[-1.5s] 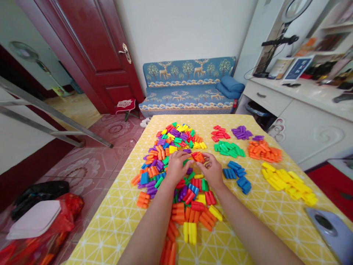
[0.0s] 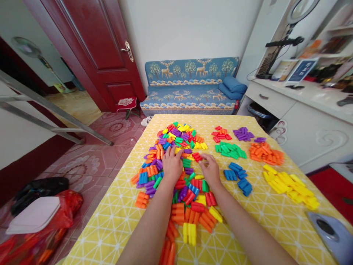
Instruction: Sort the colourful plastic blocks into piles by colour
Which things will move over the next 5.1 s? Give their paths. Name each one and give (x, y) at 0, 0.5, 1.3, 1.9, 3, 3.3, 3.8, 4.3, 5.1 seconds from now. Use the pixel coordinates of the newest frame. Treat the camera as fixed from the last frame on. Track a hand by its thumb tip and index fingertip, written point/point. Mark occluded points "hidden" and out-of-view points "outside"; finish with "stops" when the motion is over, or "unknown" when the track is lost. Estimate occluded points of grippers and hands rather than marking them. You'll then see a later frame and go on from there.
yellow plastic block: (178, 151) (183, 157) (189, 158) (192, 162) (277, 171) (274, 169) stops
left hand: (179, 159)/(183, 150) (178, 155)/(184, 154) (191, 156)/(190, 146) (194, 161)/(194, 148) (187, 157)/(192, 155) (180, 154)/(185, 151) (193, 160)/(194, 152) (195, 165)/(196, 153) (193, 165)/(193, 151)
right hand: (200, 161)/(200, 156) (197, 161)/(196, 156) (191, 167)/(195, 153) (190, 170)/(191, 158) (263, 163)/(265, 162) (209, 161)/(207, 155) (199, 158)/(198, 157) (197, 160)/(196, 156) (195, 162)/(197, 155)

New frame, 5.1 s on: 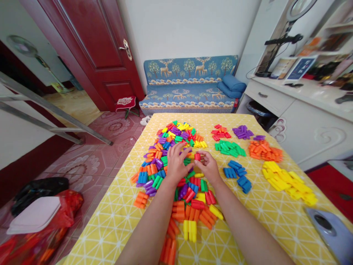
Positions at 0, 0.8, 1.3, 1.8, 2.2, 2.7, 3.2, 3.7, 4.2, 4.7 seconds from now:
red plastic block: (197, 157) (228, 134) stops
yellow plastic block: hidden (193, 155) (193, 155) (193, 157) (196, 160) (206, 157) (283, 172) (273, 171) (269, 172) hidden
bunch of mixed-colour blocks: (201, 202) (201, 202) (201, 202) (201, 202) (201, 202) (201, 202) (201, 202) (201, 202) (194, 193) (195, 171)
left hand: (193, 164)/(192, 149) (188, 163)/(189, 153) stops
right hand: (195, 160)/(197, 153) (224, 136)/(230, 131) (228, 135)/(232, 131) (194, 162)/(190, 153) (201, 159)/(198, 157) (206, 158)/(206, 154) (278, 169)/(285, 166) (264, 166)/(266, 161) (194, 203)/(189, 178) (198, 147)/(202, 141)

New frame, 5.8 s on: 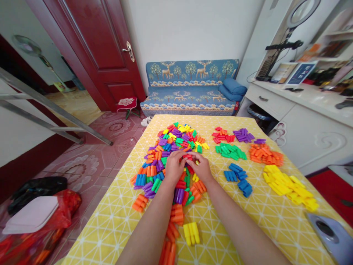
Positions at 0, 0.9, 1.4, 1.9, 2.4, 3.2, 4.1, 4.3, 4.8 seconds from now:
red plastic block: (188, 157) (213, 136) stops
yellow plastic block: (205, 146) (205, 146) (203, 146) (200, 146) (191, 150) (193, 158) (190, 160) (190, 160) (225, 152)
right hand: (188, 159)/(188, 154) (216, 138)/(213, 135) (201, 149)/(198, 144) (198, 148)/(201, 141) (194, 154)/(191, 144) (192, 160)/(189, 152) (196, 161)/(193, 159) (193, 162)/(192, 157) (225, 156)/(228, 150)

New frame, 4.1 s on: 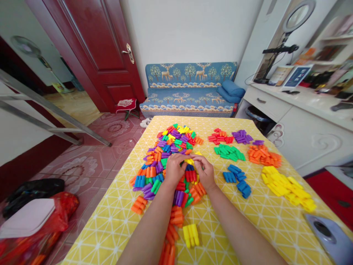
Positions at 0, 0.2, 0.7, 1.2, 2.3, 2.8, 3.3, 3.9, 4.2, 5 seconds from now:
yellow plastic block: (190, 161) (189, 162) (223, 153) (288, 173) hidden hidden hidden hidden hidden hidden
blue plastic block: (190, 167) (190, 167) (190, 167) (190, 167) (189, 166) (193, 166) (223, 163) (229, 167) stops
left hand: (186, 163)/(191, 158) (183, 161)/(190, 159) (188, 160)/(191, 158) (187, 161)/(191, 159) (192, 168)/(192, 162) (196, 166)/(186, 174) (192, 161)/(189, 171) (181, 152)/(185, 156) (161, 142)/(168, 143) (177, 156)/(179, 158)
right hand: (195, 162)/(193, 160) (192, 163)/(192, 159) (224, 158)/(227, 152) (284, 169)/(289, 172) (197, 168)/(196, 161) (193, 172)/(193, 159) (220, 164)/(219, 157) (207, 169)/(205, 164) (203, 171)/(200, 168) (198, 176)/(193, 168)

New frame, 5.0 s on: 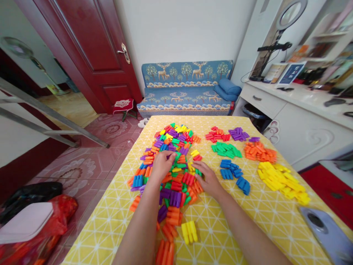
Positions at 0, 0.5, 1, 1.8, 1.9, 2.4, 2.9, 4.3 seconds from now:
green plastic block: (176, 156) (180, 156) (184, 158) (184, 158) (186, 158) (197, 163) (235, 146) (232, 147)
left hand: (174, 155)/(177, 157) (176, 162)/(181, 154) (180, 163)/(182, 157) (183, 161)/(184, 157) (184, 161)/(184, 157) (190, 167)/(190, 163) (189, 168)/(189, 163) (188, 169)/(190, 162)
right hand: (196, 174)/(191, 166) (195, 166)/(191, 161) (189, 171)/(186, 163) (189, 171)/(187, 164) (191, 170)/(190, 162) (199, 166)/(197, 161) (238, 149)/(235, 144) (205, 157)/(201, 155)

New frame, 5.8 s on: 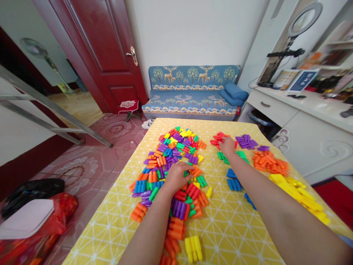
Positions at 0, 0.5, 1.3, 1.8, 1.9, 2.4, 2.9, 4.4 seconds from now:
orange plastic block: hidden (227, 137) (218, 171) (229, 180) (254, 161) (271, 158) stops
orange plastic block: (195, 171) (195, 171) (195, 171) (195, 171) (195, 171) (195, 171) (197, 171) (213, 164)
right hand: (220, 142)/(219, 141) (222, 144)/(223, 137) (217, 171)/(215, 164) (229, 180)/(227, 175) (249, 166)/(250, 161) (263, 159)/(265, 155) (197, 173)/(196, 168) (213, 167)/(219, 157)

